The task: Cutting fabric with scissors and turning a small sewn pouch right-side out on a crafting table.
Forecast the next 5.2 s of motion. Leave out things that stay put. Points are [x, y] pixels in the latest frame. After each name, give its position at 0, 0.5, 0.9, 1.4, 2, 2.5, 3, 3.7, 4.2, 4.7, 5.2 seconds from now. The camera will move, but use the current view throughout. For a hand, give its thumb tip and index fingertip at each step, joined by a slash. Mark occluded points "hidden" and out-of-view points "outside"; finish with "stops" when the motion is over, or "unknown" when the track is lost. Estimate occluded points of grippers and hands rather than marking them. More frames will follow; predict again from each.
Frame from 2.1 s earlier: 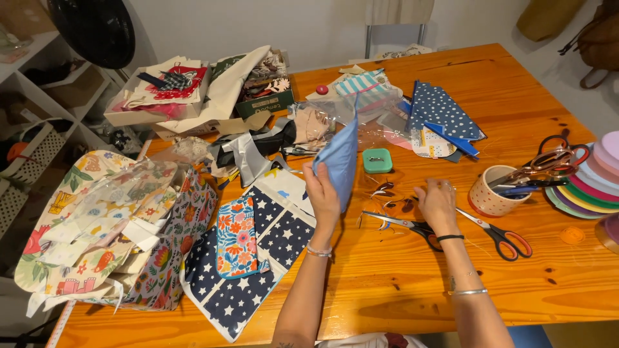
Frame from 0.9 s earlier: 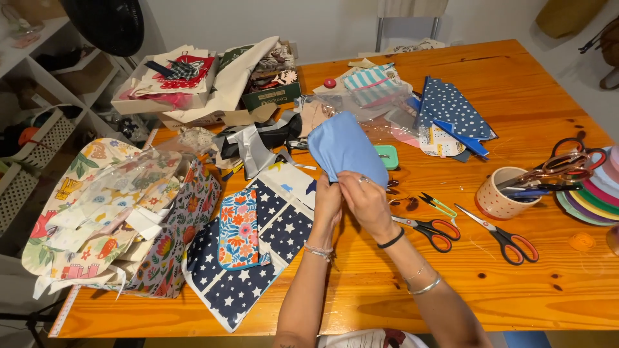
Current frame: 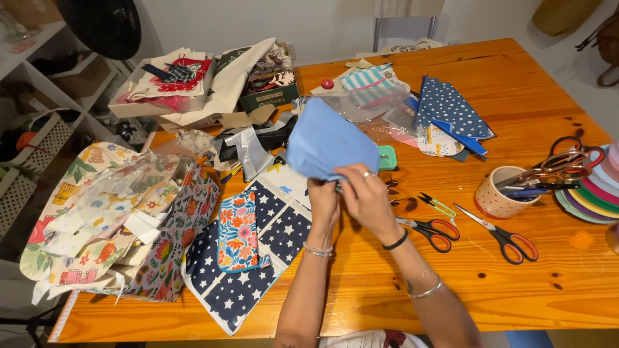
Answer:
light blue fabric pouch with leaf-patterned outer side: [329, 145] [347, 139] [346, 134] [353, 153] [336, 159] [337, 156] [338, 157] [343, 160] [385, 146] [489, 133] [460, 154]
left hand: [345, 173]/[335, 159] [333, 172]/[343, 165] [330, 170]/[318, 166] [339, 176]/[331, 165] [357, 176]/[335, 169] [368, 169]/[339, 159] [359, 172]/[338, 159] [365, 182]/[346, 167] [343, 173]/[347, 164] [327, 161]/[332, 155] [378, 149]/[388, 146]
right hand: [340, 179]/[335, 169] [346, 173]/[348, 167] [353, 165]/[348, 161] [353, 166]/[355, 155] [366, 162]/[370, 160] [368, 167]/[374, 170] [370, 164]/[374, 167] [375, 167]/[380, 174] [429, 150]/[432, 148] [527, 158]/[539, 190] [506, 167]/[515, 189]

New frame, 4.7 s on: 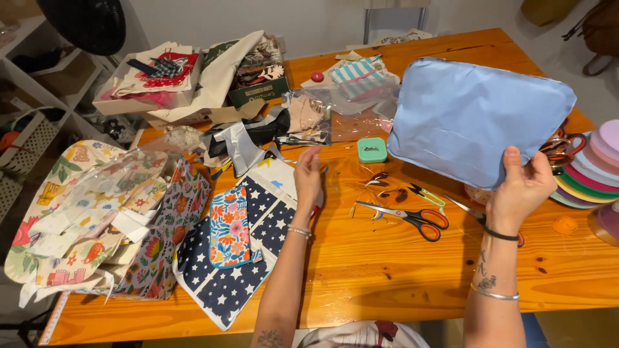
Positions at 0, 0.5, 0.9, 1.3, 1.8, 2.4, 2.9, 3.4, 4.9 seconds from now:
light blue fabric pouch with leaf-patterned outer side: [476, 122] [448, 144] [392, 150] [374, 144] [347, 129] [343, 145] [357, 149] [368, 170] [378, 171]
left hand: [317, 153]/[322, 147] [368, 141]/[378, 137] [353, 176]/[362, 157] [352, 173]/[353, 152] [373, 174]/[370, 153] [359, 159]/[331, 147] [364, 171]/[358, 154] [375, 171]/[353, 134] [377, 161]/[375, 151]
right hand: [512, 146]/[525, 177] [493, 156]/[502, 176] [430, 144]/[446, 132] [414, 128]/[424, 111] [343, 170]/[351, 154] [353, 158]/[359, 161] [378, 157]/[374, 152] [391, 163]/[385, 166] [398, 168]/[394, 163]

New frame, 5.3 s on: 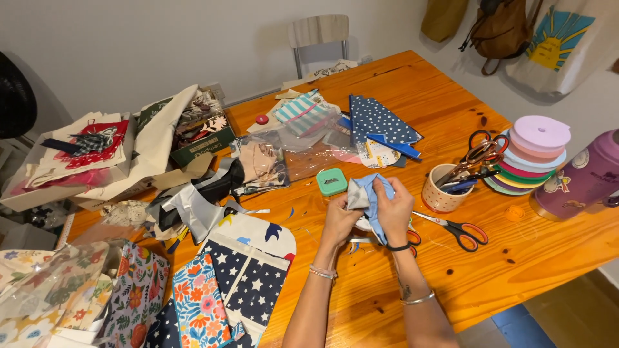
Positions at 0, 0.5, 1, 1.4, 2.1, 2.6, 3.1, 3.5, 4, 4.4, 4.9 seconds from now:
light blue fabric pouch with leaf-patterned outer side: [370, 200] [375, 199] [357, 203] [369, 200] [344, 209] [368, 197] [359, 195] [360, 196] [334, 187] [342, 176] [305, 169]
left hand: [364, 212]/[365, 200] [374, 205]/[371, 194] [348, 196]/[344, 190] [369, 210]/[364, 187] [348, 197]/[343, 194] [369, 211]/[367, 194] [351, 198]/[358, 192] [354, 198]/[362, 201] [349, 200]/[340, 190] [367, 212]/[360, 172] [319, 174]/[309, 156]
right hand: [376, 179]/[377, 186] [385, 174]/[387, 184] [364, 182]/[369, 191] [379, 175]/[383, 184] [354, 201]/[353, 203] [377, 173]/[380, 184] [367, 166]/[376, 189] [362, 165]/[371, 186] [370, 176]/[360, 180] [356, 189]/[360, 191] [366, 211]/[371, 225]

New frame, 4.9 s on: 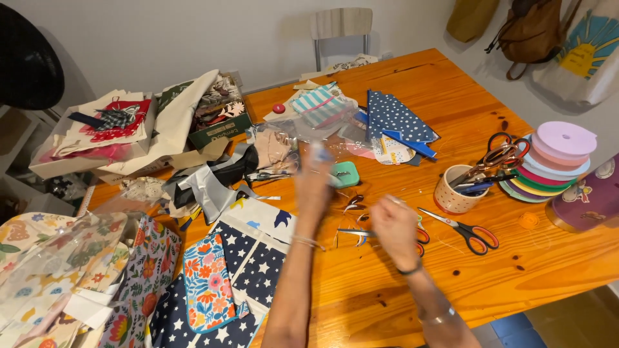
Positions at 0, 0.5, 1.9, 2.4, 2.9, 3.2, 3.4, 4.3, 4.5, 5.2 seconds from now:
light blue fabric pouch with leaf-patterned outer side: [319, 159] [340, 177] [347, 197] [360, 209] [345, 200] [350, 207] [354, 218] [360, 214] [363, 224] [362, 227]
left hand: [333, 166]/[324, 147] [338, 188]/[347, 173] [375, 194]/[373, 184] [364, 201]/[363, 192] [362, 208]/[367, 173] [362, 194]/[360, 197] [359, 200]/[358, 201] [355, 195]/[359, 187] [354, 208]/[357, 200] [359, 199]/[357, 200]
right hand: [377, 205]/[381, 220] [339, 188]/[347, 202] [362, 208]/[367, 232] [373, 226]/[378, 247] [370, 213]/[372, 210] [361, 226]/[374, 233] [359, 233]/[376, 248] [356, 216]/[364, 215] [361, 220]/[368, 222] [361, 211]/[358, 217]

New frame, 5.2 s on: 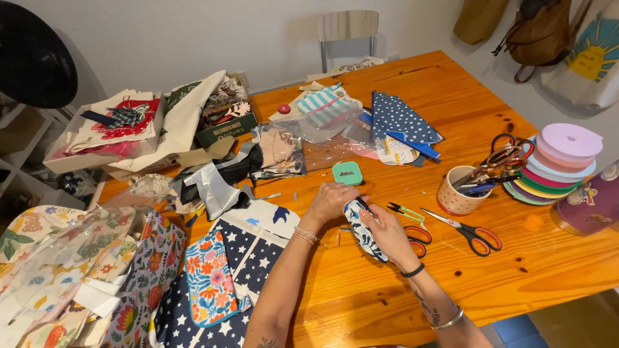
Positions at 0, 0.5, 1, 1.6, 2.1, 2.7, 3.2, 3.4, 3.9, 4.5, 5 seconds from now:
light blue fabric pouch with leaf-patterned outer side: [363, 225] [363, 208] [361, 209] [356, 196] [354, 216] [368, 226] [366, 224] [365, 222] [367, 216] [360, 211] [361, 207]
left hand: [360, 198]/[358, 198] [361, 217]/[364, 196] [357, 219]/[353, 201] [357, 204]/[345, 178] [356, 219]/[353, 206] [360, 240]/[359, 217] [352, 238]/[356, 218] [354, 235]/[351, 217] [360, 224]/[351, 222] [331, 195]/[330, 189] [350, 199]/[336, 191]
right hand: [362, 209]/[359, 215] [374, 209]/[372, 209] [374, 207]/[386, 216] [352, 226]/[360, 183] [367, 220]/[365, 218] [382, 222]/[390, 227] [376, 206]/[370, 210] [372, 204]/[364, 206] [373, 195]/[371, 201] [369, 201]/[362, 203] [372, 195]/[368, 197]

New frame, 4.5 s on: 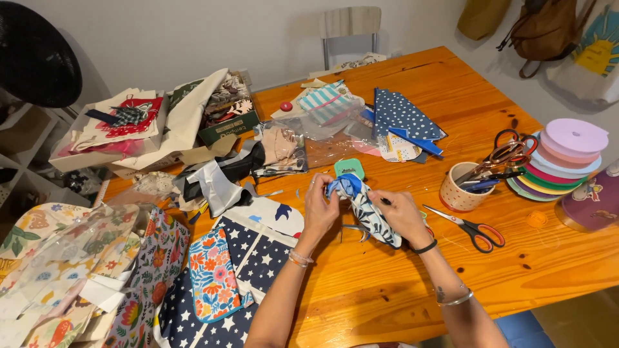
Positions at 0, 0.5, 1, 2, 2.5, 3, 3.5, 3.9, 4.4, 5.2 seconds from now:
light blue fabric pouch with leaf-patterned outer side: [364, 207] [365, 203] [361, 204] [364, 199] [377, 193] [367, 203] [347, 180] [352, 184] [346, 187] [353, 188]
left hand: [335, 191]/[334, 185] [354, 195]/[340, 187] [335, 179]/[325, 193] [333, 187]/[326, 182] [312, 173]/[301, 166] [344, 199]/[339, 207] [360, 194]/[346, 192] [365, 196]/[350, 196] [341, 189]/[339, 196] [343, 177]/[348, 188]
right hand: [373, 197]/[366, 199] [376, 191]/[372, 193] [374, 194]/[367, 199] [381, 192]/[374, 190] [394, 181]/[390, 184] [380, 188]/[376, 190] [359, 197]/[362, 188] [372, 185]/[370, 183] [351, 192]/[362, 192] [370, 175]/[378, 180]

